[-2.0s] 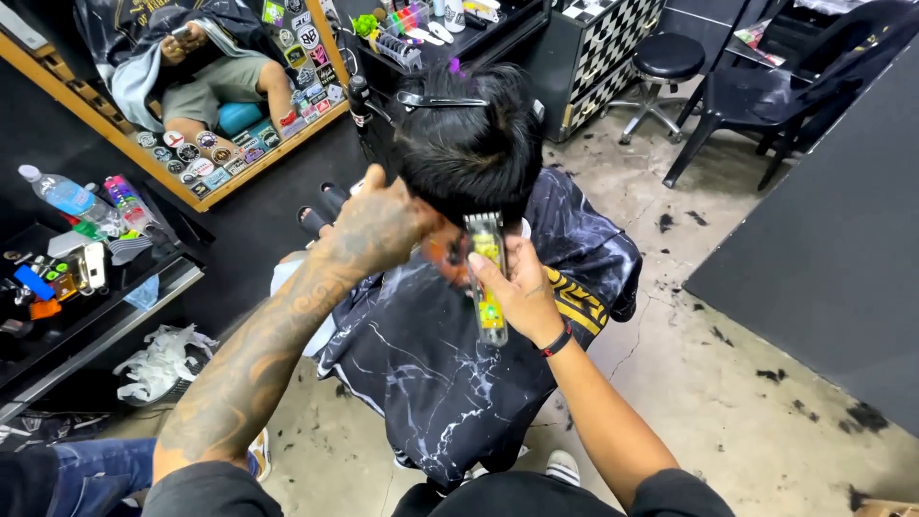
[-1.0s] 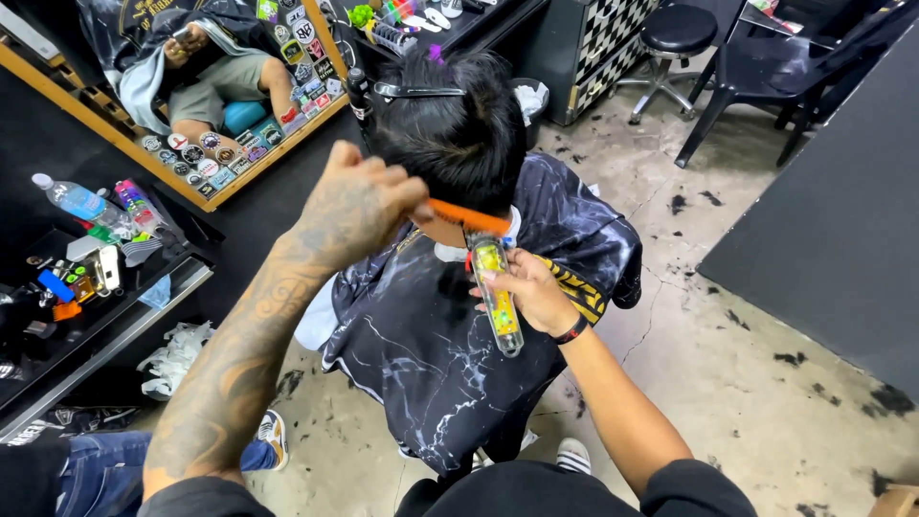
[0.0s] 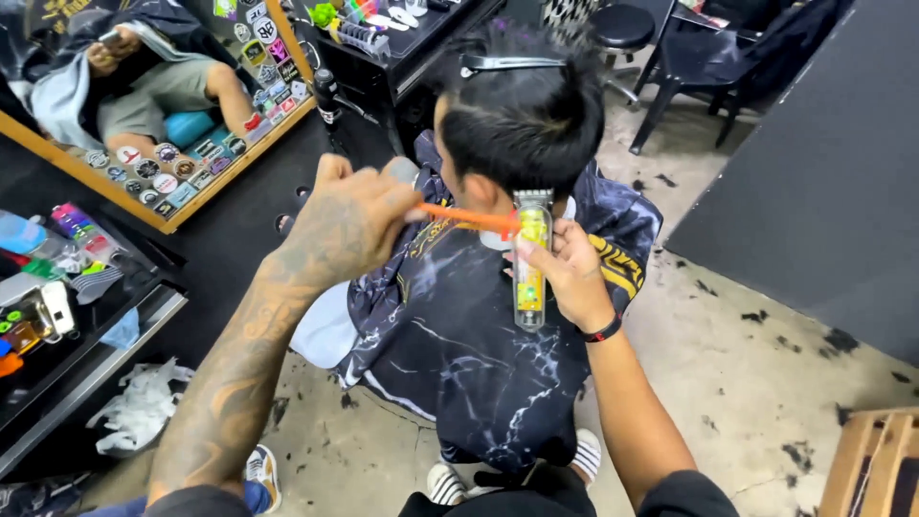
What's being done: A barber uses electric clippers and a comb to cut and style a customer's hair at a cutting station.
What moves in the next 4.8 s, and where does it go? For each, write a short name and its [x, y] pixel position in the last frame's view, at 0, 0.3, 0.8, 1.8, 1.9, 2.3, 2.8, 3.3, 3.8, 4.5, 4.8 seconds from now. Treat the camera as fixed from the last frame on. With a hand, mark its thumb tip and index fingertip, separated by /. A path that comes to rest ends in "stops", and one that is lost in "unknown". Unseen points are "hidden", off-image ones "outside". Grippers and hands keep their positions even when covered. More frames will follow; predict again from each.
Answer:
clear and yellow hair clipper: [531, 261] [524, 267] [531, 256] [512, 277] [507, 266] [503, 251] [496, 246] [518, 278] [523, 267] [520, 279] [496, 269]
orange comb: [465, 217] [530, 134] [485, 234] [509, 168] [521, 125] [478, 190] [505, 134] [529, 164] [474, 237] [458, 251] [493, 118]
left hand: [424, 213]/[408, 209] [485, 115]/[460, 127] [452, 197]/[440, 206] [456, 150]/[447, 146] [472, 116]/[457, 111] [456, 172]/[451, 173] [468, 116]/[453, 114] [476, 146]/[467, 139] [458, 201]/[453, 200] [447, 217]/[437, 212] [442, 106]/[440, 102]
right hand: [516, 244]/[534, 227] [518, 247]/[532, 237] [524, 243]/[536, 223] [498, 260]/[519, 240] [491, 251]/[515, 228] [489, 244]/[524, 213] [484, 235]/[520, 207] [511, 261]/[528, 240] [518, 257]/[529, 232] [504, 264]/[528, 239] [481, 258]/[513, 232]

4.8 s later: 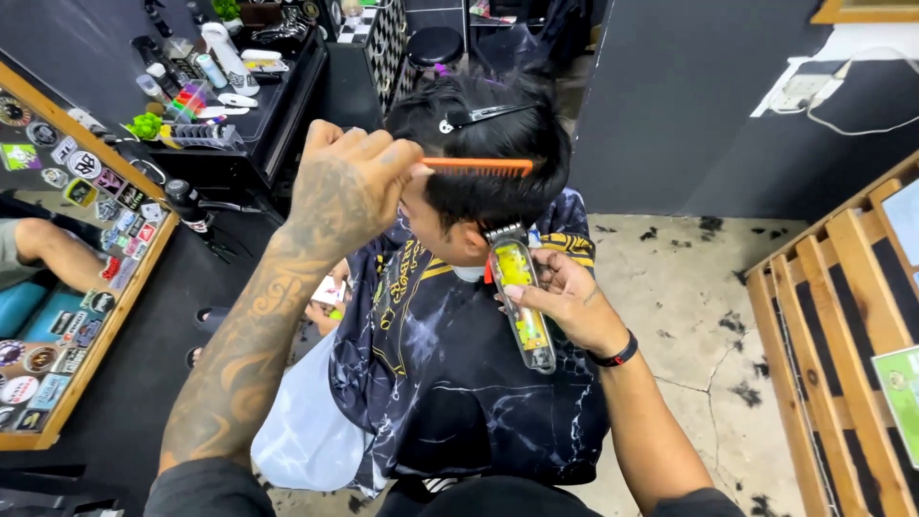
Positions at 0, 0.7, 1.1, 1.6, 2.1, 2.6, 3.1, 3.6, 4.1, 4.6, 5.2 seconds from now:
clear and yellow hair clipper: [521, 299] [535, 307] [506, 288] [546, 384] [449, 365] [423, 326] [439, 351] [407, 305] [409, 278] [406, 277] [407, 297]
orange comb: [474, 165] [461, 212] [470, 189] [434, 251] [433, 115] [435, 56] [466, 131] [424, 76] [403, 68] [397, 70] [332, 29]
left hand: [419, 173]/[414, 170] [407, 209]/[398, 208] [428, 186]/[412, 184] [380, 242]/[377, 239] [411, 167]/[400, 153] [407, 114]/[385, 95] [431, 190]/[410, 148] [419, 146]/[392, 122] [402, 142]/[384, 123] [402, 144]/[384, 127] [351, 101]/[344, 101]
right hand: [506, 295]/[514, 258] [521, 307]/[537, 271] [488, 291]/[512, 246] [544, 382]/[540, 342] [443, 358]/[453, 327] [422, 316]/[433, 289] [427, 335]/[447, 303] [400, 286]/[413, 266] [405, 264]/[421, 244] [399, 262]/[417, 243] [403, 276]/[416, 260]

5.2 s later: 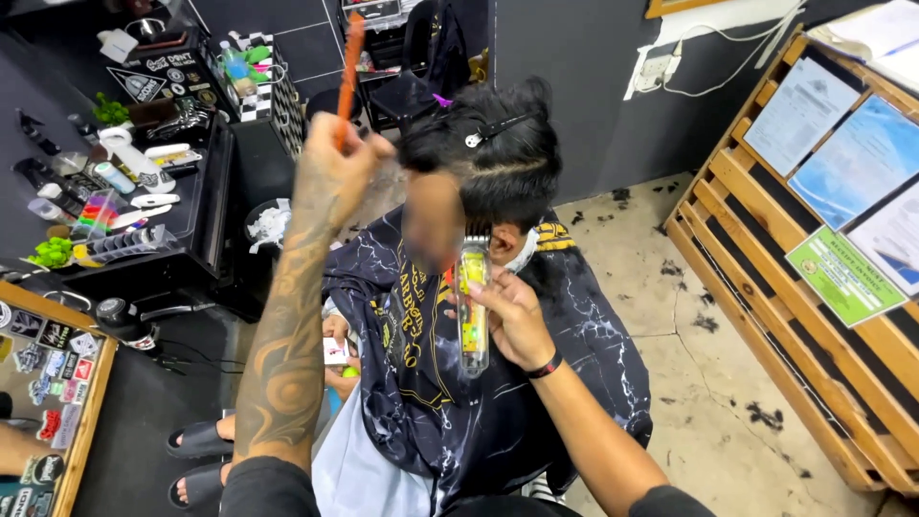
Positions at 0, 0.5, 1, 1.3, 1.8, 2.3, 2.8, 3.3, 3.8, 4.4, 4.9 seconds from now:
clear and yellow hair clipper: [474, 304] [481, 285] [474, 314] [480, 296] [566, 313] [559, 288] [536, 277] [502, 257] [521, 350] [477, 321] [483, 336]
orange comb: [349, 79] [485, 171] [434, 329] [497, 163] [490, 312] [490, 300] [491, 300] [488, 301] [446, 193] [405, 168] [412, 207]
left hand: [377, 140]/[367, 143] [445, 180]/[432, 173] [425, 272]/[426, 277] [463, 172]/[448, 167] [476, 295]/[467, 282] [476, 291]/[470, 287] [475, 293]/[468, 290] [473, 300]/[467, 293] [420, 217]/[430, 225] [383, 206]/[390, 204] [396, 240]/[391, 236]
right hand: [467, 286]/[467, 270] [478, 266]/[475, 252] [473, 287]/[469, 278] [478, 273]/[473, 262] [553, 302]/[554, 271] [537, 285]/[544, 253] [512, 269]/[517, 238] [492, 258]/[501, 219] [509, 342]/[511, 308] [467, 310]/[471, 286] [470, 325]/[477, 297]

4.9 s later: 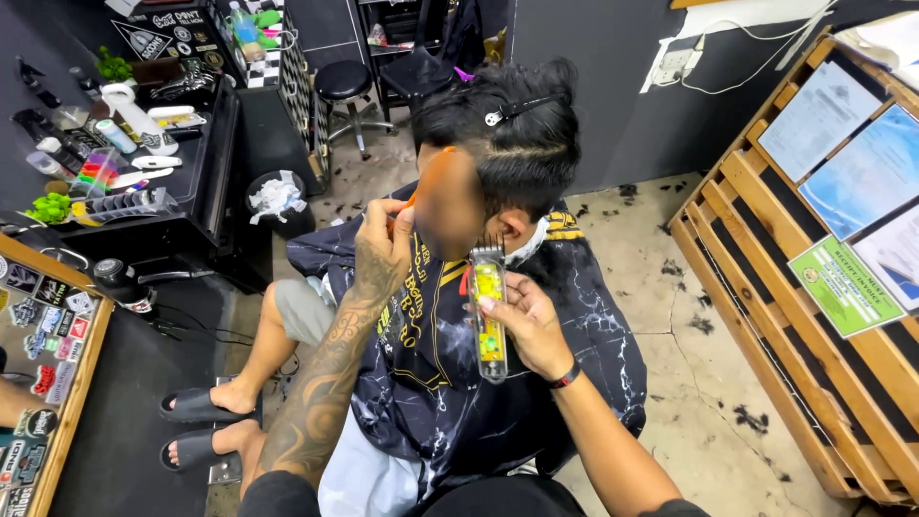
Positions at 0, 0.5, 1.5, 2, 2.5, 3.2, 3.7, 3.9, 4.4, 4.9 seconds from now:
clear and yellow hair clipper: [490, 313] [473, 291] [497, 243] [611, 301] [538, 262] [537, 256] [554, 254] [566, 270] [576, 273] [570, 251]
orange comb: [428, 178] [424, 182] [436, 167] [519, 281] [496, 276] [488, 280] stops
left hand: [409, 210]/[403, 206] [408, 206]/[401, 208] [415, 206]/[404, 210] [502, 261]/[490, 257] [481, 272]/[473, 267] [473, 275]/[469, 270] stops
right hand: [478, 300]/[486, 274] [469, 272]/[471, 254] [495, 237]/[495, 214] [592, 296]/[597, 265] [529, 260]/[534, 223] [524, 249]/[528, 212] [545, 251]/[539, 220] [553, 258]/[545, 230] [563, 262]/[553, 243] [572, 239]/[559, 227]

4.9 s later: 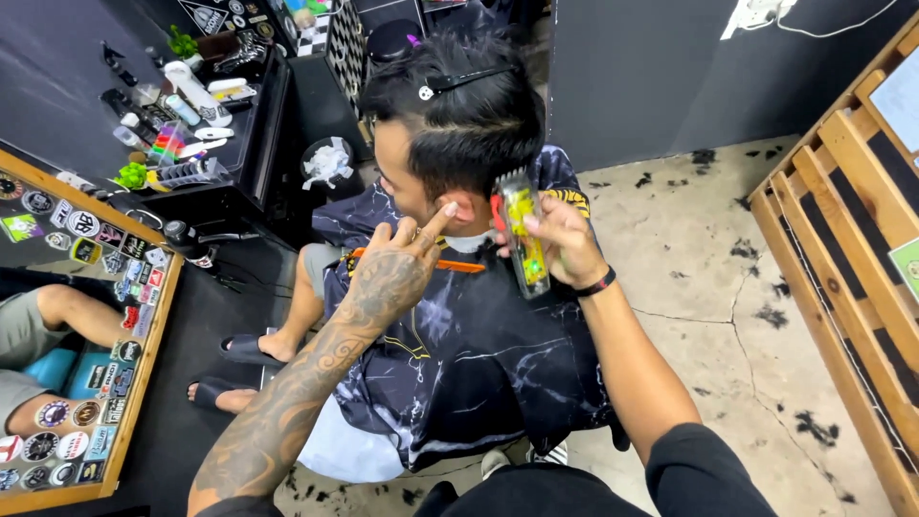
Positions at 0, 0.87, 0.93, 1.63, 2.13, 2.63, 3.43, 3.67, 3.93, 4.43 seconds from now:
clear and yellow hair clipper: [524, 234] [778, 415] [819, 463] [838, 275] [654, 165] [540, 96] [280, 43] [214, 29] [218, 60] [205, 40]
orange comb: [451, 264] [631, 285] [652, 273] [668, 192] [562, 116] [454, 160] [322, 150] [264, 156] [224, 151] [210, 133]
left hand: [427, 260]/[426, 247] [614, 287]/[611, 297] [639, 283]/[642, 292] [661, 195]/[672, 196] [561, 114]/[566, 124] [452, 163]/[466, 166] [295, 153]/[294, 160] [265, 156]/[258, 165] [239, 152]/[225, 164] [244, 99]/[239, 96]
right hand: [525, 222]/[516, 208] [774, 385]/[767, 397] [827, 430]/[810, 433] [822, 244]/[824, 270] unknown

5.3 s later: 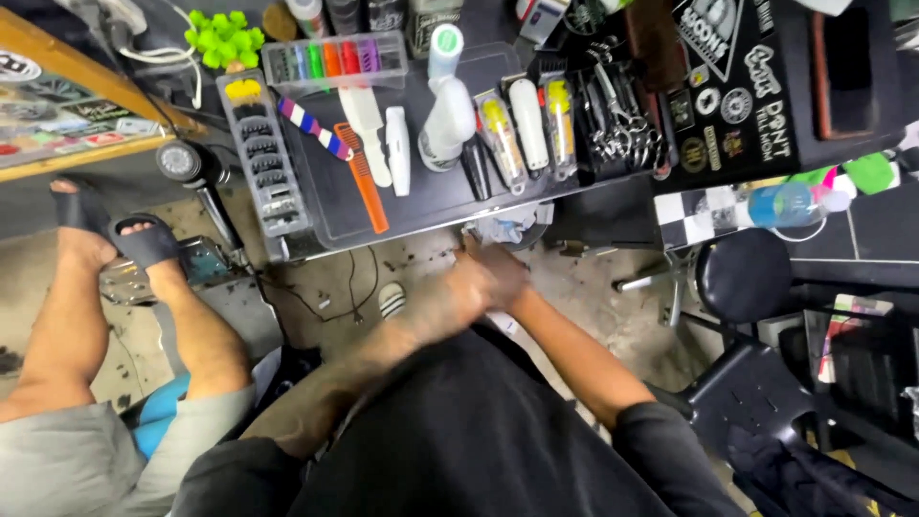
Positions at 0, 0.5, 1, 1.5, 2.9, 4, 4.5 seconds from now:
brown neck duster brush: [492, 263] [462, 241] [485, 238] [572, 266] outside outside outside
left hand: [486, 298]/[483, 286] [477, 278]/[461, 275] [490, 260]/[488, 253] [560, 305]/[567, 302] [372, 371]/[366, 365] [404, 281]/[407, 276] [405, 377]/[391, 362]
right hand: [472, 275]/[459, 256] [488, 232]/[471, 254] [527, 238]/[507, 242] [539, 229]/[506, 236] [512, 19]/[511, 3] [820, 96]/[880, 76] [891, 127]/outside

